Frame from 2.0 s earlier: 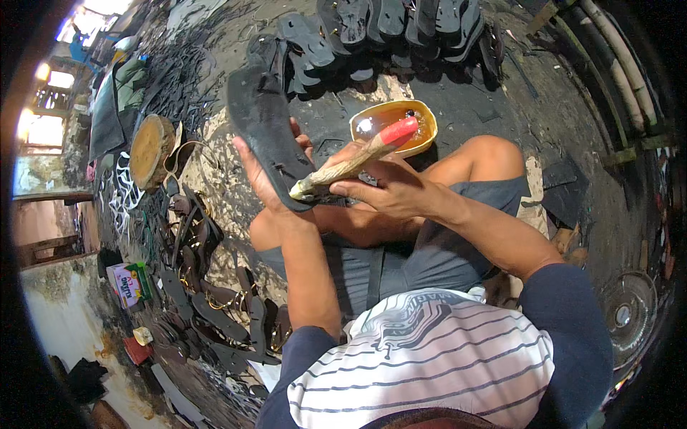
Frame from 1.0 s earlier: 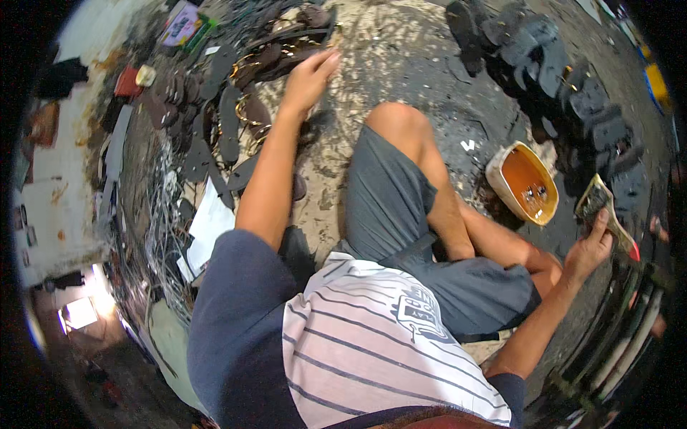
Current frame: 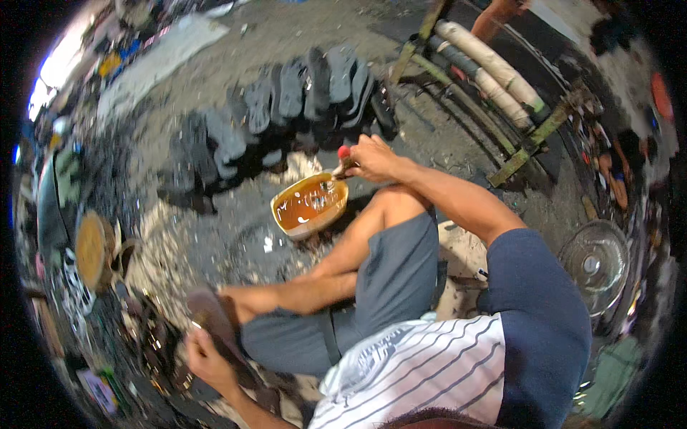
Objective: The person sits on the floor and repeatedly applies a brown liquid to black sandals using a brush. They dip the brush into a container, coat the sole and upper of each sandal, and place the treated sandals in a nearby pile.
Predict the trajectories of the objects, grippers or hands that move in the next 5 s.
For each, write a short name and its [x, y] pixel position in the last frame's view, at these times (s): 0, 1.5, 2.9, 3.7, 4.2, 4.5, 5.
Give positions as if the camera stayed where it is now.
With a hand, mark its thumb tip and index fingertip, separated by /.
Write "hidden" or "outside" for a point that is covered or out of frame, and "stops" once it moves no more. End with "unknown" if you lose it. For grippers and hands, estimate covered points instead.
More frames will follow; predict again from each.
wooden brush with red-tipped handle: [340, 168] [241, 179] [367, 94] [253, 244] [255, 185] [367, 160] [363, 112]
black-soled sandal with gold straps: [220, 335] [266, 273] [190, 239] [219, 223] [233, 214] [257, 146] hidden
left hand: [200, 333]/[195, 326] [207, 278]/[227, 237] [168, 254]/[186, 217] [195, 233]/[213, 205] [208, 223]/[233, 197] [238, 142]/[260, 136] [153, 263]/[174, 272]
right hand: [354, 175]/[351, 163] [237, 219]/[230, 199] [311, 116]/[311, 108] [259, 260]/[242, 247] [252, 218]/[241, 200] [346, 178]/[336, 167] [358, 115]/[354, 115]

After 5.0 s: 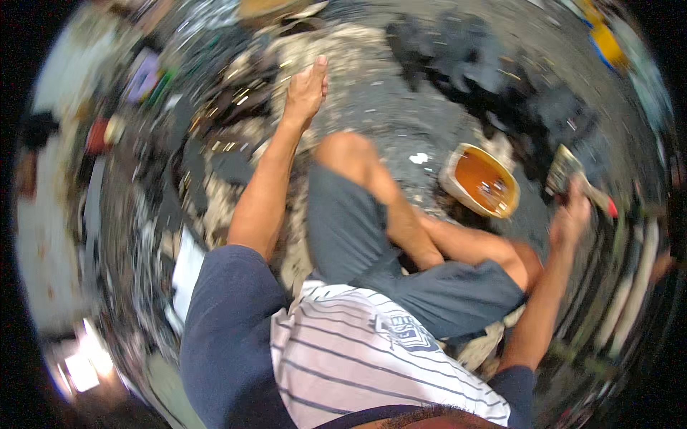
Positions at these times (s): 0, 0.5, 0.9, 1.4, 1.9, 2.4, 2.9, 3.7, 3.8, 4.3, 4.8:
wooden brush with red-tipped handle: [577, 182] [541, 140] [518, 157] [620, 175] [465, 124] [468, 117] [496, 157] [491, 137] [454, 188] [500, 115] [614, 238]
black-soled sandal with dark straps: hidden [235, 185] [299, 152] [315, 132] [402, 171] [410, 171] [392, 245] [433, 119] [426, 98] [450, 143] [559, 86]
left hand: [323, 59]/[327, 84] [231, 171]/[226, 179] [277, 132]/[281, 123] [307, 119]/[306, 92] [367, 115]/[407, 118] [378, 116]/[415, 115] [337, 224]/[397, 227] [395, 92]/[442, 99] [391, 83]/[440, 92] [422, 119]/[462, 125] [530, 60]/[529, 75]
right hand: [575, 179]/[570, 174] [523, 141]/[522, 147] [507, 160]/[512, 153] [608, 165]/[608, 155] [426, 136]/[444, 115] [434, 135]/[445, 116] [486, 164]/[495, 162] [449, 154]/[463, 135] [421, 195]/[434, 170] [466, 141]/[473, 119] [600, 227]/[608, 214]

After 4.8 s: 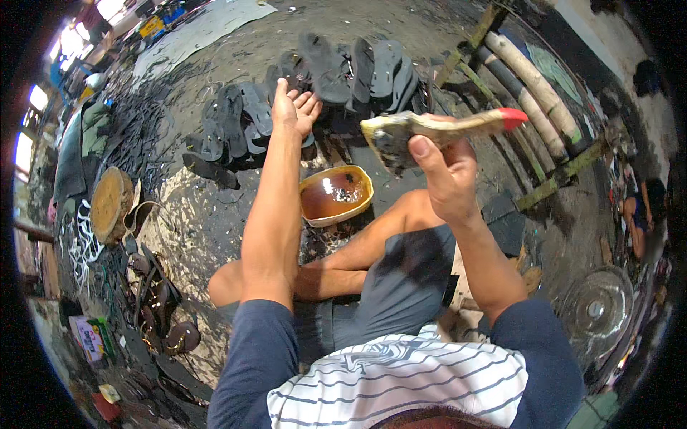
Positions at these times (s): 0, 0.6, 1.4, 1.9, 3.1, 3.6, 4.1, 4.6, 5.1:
wooden brush with red-tipped handle: [440, 131] [401, 92] [374, 173] [298, 187] [349, 142] [308, 213] [290, 217] [302, 249] [319, 219]
black-soled sandal with gold straps: [180, 339] [182, 342] [224, 298] [273, 265] [313, 300] [255, 224] [268, 218] [262, 215] [267, 215]
left hand: [284, 80]/[300, 87] [171, 338]/[168, 341] [251, 305]/[205, 284] [212, 254]/[244, 225] [286, 308]/[314, 294] [226, 222]/[250, 194] [227, 216]/[254, 192] [227, 213]/[258, 191] [239, 209]/[270, 190]
right hand: [414, 144]/[417, 123] [395, 101]/[395, 101] [385, 177]/[379, 170] [277, 211]/[274, 198] [333, 156]/[334, 143] [284, 235]/[282, 209] [283, 240]/[273, 223] [287, 265]/[277, 252] [304, 240]/[292, 225]

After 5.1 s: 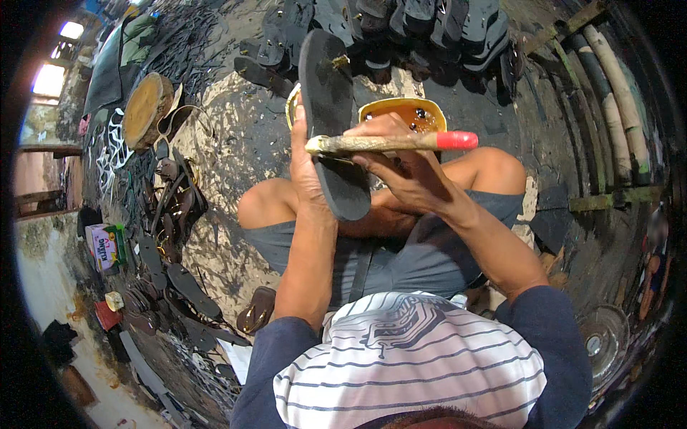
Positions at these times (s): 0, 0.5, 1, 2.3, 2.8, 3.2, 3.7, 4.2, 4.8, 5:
wooden brush with red-tipped handle: [386, 144] [478, 95] [478, 45] [484, 51] [327, 119] [321, 141] [342, 91] [402, 100] [469, 45] [371, 115]
black-soled sandal with gold straps: [333, 123] [316, 8] hidden [343, 4] hidden hidden hidden hidden hidden hidden
black-soled sandal with gold straps: [257, 310] [257, 310] [257, 310] [258, 210] [299, 198] [301, 192] [314, 188] [340, 241] [281, 139] [285, 113]
left hand: [289, 116]/[331, 100] [288, 19]/[313, 19] [230, 297]/[218, 294] [294, 237]/[239, 203] [239, 177]/[277, 142] [241, 178]/[280, 136] [255, 175]/[294, 136] [285, 228]/[339, 192] [255, 151]/[290, 117] [252, 122]/[286, 82]
right hand: [363, 164]/[354, 144] [447, 104]/[448, 83] [458, 50]/[458, 56] [469, 58]/[468, 46] [309, 133]/[307, 117] [303, 161]/[295, 139] [319, 133]/[315, 114] [393, 114]/[401, 109] [444, 69]/[445, 62] [344, 135]/[346, 114]

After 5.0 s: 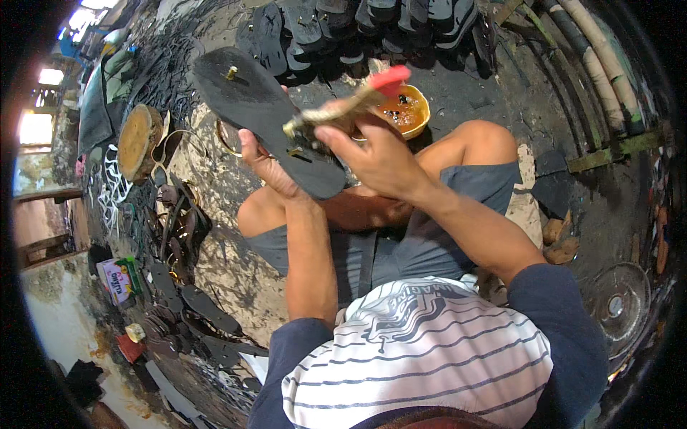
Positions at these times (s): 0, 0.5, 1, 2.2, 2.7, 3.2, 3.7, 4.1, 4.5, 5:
wooden brush with red-tipped handle: [343, 106] [300, 103] [328, 99] [458, 38] [469, 23] [454, 32] [463, 42] [442, 17] [488, 28] [455, 14]
black-soled sandal with gold straps: [268, 121] [283, 124] [276, 122] [217, 48] stops
bunch of black and brown sandals: hidden hidden hidden [184, 225] [184, 225] [188, 217] [233, 256] [268, 248] stops
brown and black gold-strapped sandal pair: hidden hidden hidden hidden hidden hidden hidden [220, 161] [194, 177] [198, 250]
left hand: [234, 133]/[261, 91] [250, 134]/[282, 97] [240, 124]/[278, 93] [175, 245]/[174, 244] [145, 225]/[147, 231] [179, 229]/[170, 222] [235, 257]/[226, 237] [211, 164]/[186, 178] [212, 167]/[194, 180] [201, 247]/[190, 241]
right hand: [321, 130]/[320, 110] [301, 150]/[293, 122] [316, 145]/[304, 113] [446, 40]/[452, 48] [456, 29]/[466, 35] [444, 38]/[462, 49] [450, 45]/[460, 54] [429, 23]/[439, 35] [473, 30]/[477, 37] [442, 23]/[452, 31]

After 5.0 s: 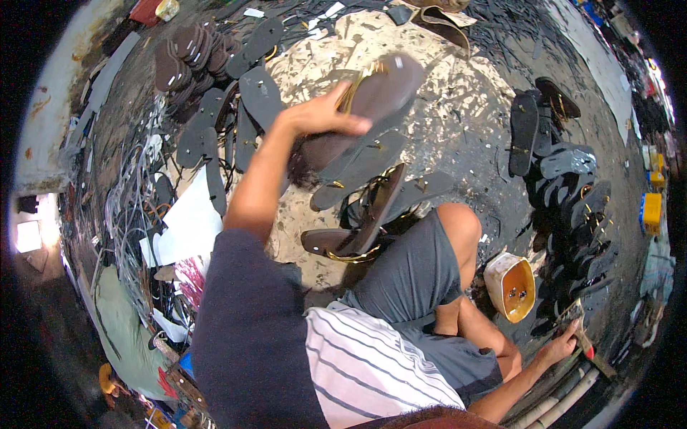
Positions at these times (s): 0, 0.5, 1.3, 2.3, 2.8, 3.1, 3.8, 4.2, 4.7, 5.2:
wooden brush with red-tipped handle: [580, 329] [578, 308] [586, 331] [564, 338] [569, 308] [528, 282] [579, 358] [560, 318] [562, 314] [552, 307]
brown and black gold-strapped sandal pair: [360, 109] [310, 230] [310, 230] hidden hidden hidden hidden hidden hidden hidden
bunch of black sandals: [242, 127] [247, 117] [351, 163] hidden hidden hidden hidden hidden hidden hidden
black-soled sandal: [199, 129] [199, 129] [216, 117] hidden hidden hidden hidden hidden hidden hidden
black-soled sandal with gold straps: hidden hidden hidden hidden [420, 153] [407, 236] [488, 273] [504, 318] [501, 306] [501, 309]
left hand: [365, 114]/[350, 79] [256, 123]/[242, 105] [211, 132]/[203, 118] [259, 57]/[244, 56] [371, 158]/[384, 133] [364, 249]/[367, 200] [510, 272]/[519, 227] [536, 280]/[543, 283] [530, 265]/[547, 270] [526, 266]/[544, 275]
right hand: [575, 323]/[568, 324] [579, 304]/[570, 308] [580, 326]/[573, 333] [561, 330]/[557, 329] [560, 298]/[562, 294] [522, 285]/[524, 281] [575, 352]/[576, 344] [553, 316]/[559, 304] [553, 315]/[564, 304] [535, 312]/[547, 302]

